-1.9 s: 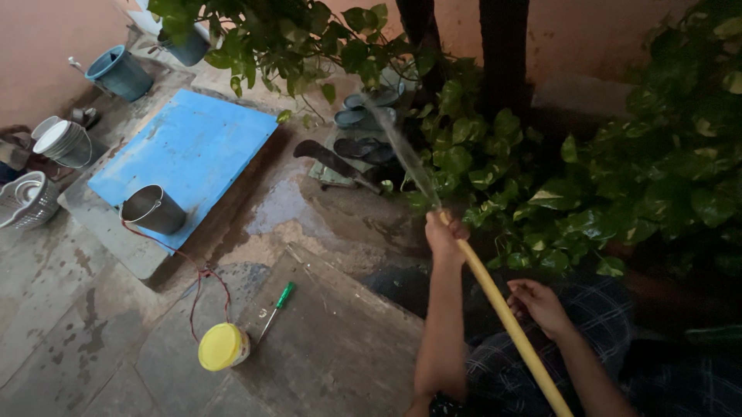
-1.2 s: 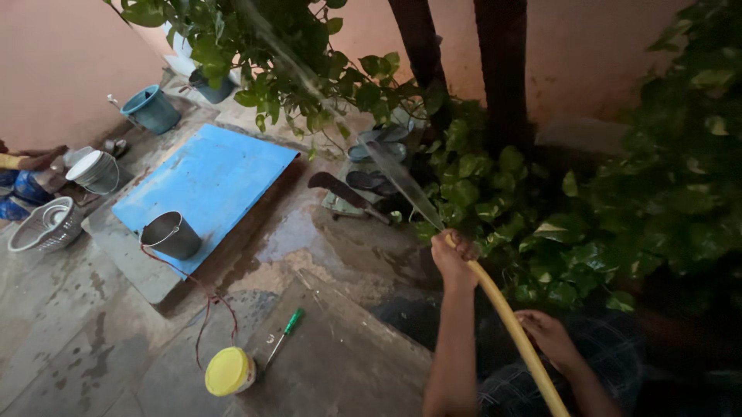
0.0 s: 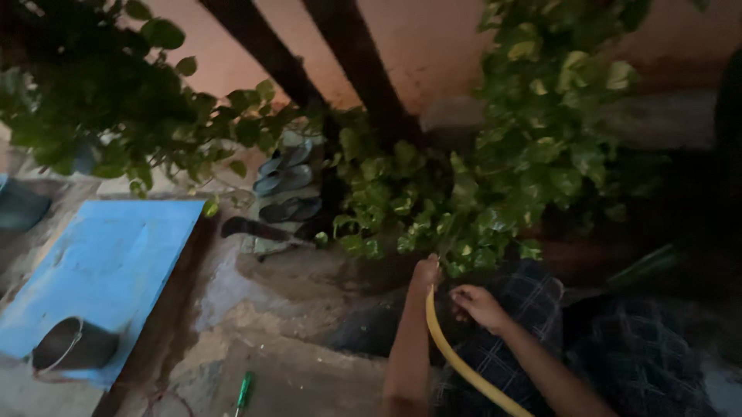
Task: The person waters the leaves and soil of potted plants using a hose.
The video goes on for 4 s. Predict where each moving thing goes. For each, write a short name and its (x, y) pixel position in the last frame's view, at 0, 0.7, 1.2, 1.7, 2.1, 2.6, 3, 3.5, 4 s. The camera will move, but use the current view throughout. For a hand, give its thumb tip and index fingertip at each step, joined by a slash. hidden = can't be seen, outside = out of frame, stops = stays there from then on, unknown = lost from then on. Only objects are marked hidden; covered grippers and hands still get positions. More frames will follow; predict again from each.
yellow garden hose: (457, 364) (458, 364) (460, 354) (480, 345) (472, 360) (469, 345) (459, 346) (463, 357) (468, 358)
left hand: (436, 251)/(438, 271) (455, 235)/(450, 255) (455, 226)/(458, 245) (457, 212)/(461, 232) (467, 227)/(467, 244) (420, 217)/(419, 225) (437, 217)/(440, 227) (434, 239)/(437, 259) (421, 240)/(430, 251)
right hand: (455, 294)/(449, 294) (455, 280)/(446, 286) (458, 282)/(450, 289) (469, 276)/(456, 288) (463, 279)/(454, 297) (464, 273)/(453, 281) (450, 281)/(442, 287) (466, 281)/(454, 295) (462, 281)/(452, 286)

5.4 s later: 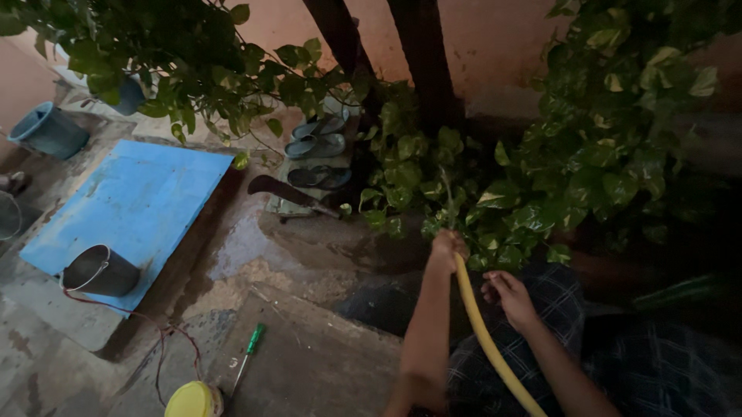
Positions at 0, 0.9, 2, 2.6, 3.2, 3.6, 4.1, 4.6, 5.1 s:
yellow garden hose: (486, 342) (494, 341) (487, 351) (497, 345) (486, 333) (492, 342) (499, 342) (499, 343) (505, 331)
left hand: (443, 225)/(453, 235) (422, 235)/(433, 241) (464, 228)/(472, 233) (474, 219)/(486, 231) (456, 225)/(469, 228) (482, 223)/(486, 237) (474, 220)/(483, 227) (492, 218)/(497, 221) (460, 212)/(474, 220)

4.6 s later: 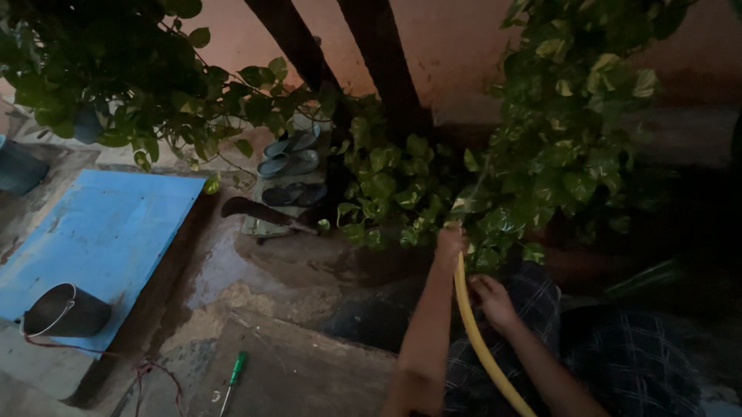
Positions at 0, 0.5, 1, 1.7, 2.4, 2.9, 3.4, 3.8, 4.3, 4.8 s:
yellow garden hose: (477, 342) (481, 329) (478, 334) (475, 331) (475, 332) (473, 325) (473, 320) (477, 325) (472, 321) (478, 330)
left hand: (460, 220)/(465, 223) (429, 217)/(443, 224) (416, 227)/(429, 234) (406, 229)/(416, 232) (391, 239)/(409, 229) (390, 237)/(399, 240) (410, 223)/(421, 226) (422, 225)/(431, 235) (413, 234)/(425, 242) (400, 252)/(411, 258)

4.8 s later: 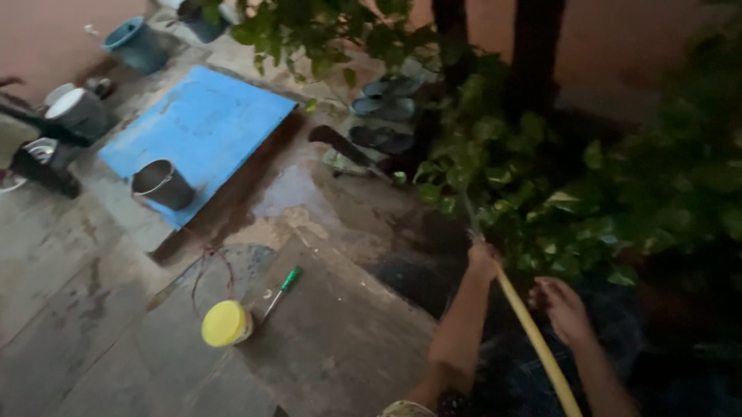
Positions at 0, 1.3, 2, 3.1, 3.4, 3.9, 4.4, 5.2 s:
yellow garden hose: (537, 338) (541, 361) (541, 370) (527, 370) (525, 362) (536, 344) (543, 322) (609, 375)
left hand: (476, 233)/(487, 243) (494, 227)/(501, 239) (477, 238)/(494, 245) (540, 217)/(549, 235) (586, 231)/(581, 250) (571, 207)/(574, 223) (577, 203)/(584, 220) (668, 233)/(679, 257)
right hand: (546, 283)/(537, 278) (546, 287)/(537, 283) (547, 284)/(537, 282) (545, 283)/(531, 286) (552, 284)/(538, 283) (558, 279)/(539, 277) (575, 275)/(543, 274) (694, 284)/(657, 285)

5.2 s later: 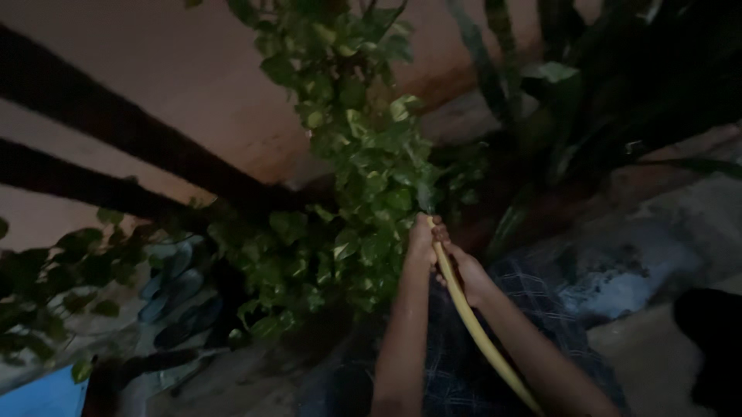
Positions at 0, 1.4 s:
yellow garden hose: (475, 330) (681, 197)
left hand: (419, 213)/(435, 224) (444, 175)/(447, 179)
right hand: (446, 240)/(434, 256) outside

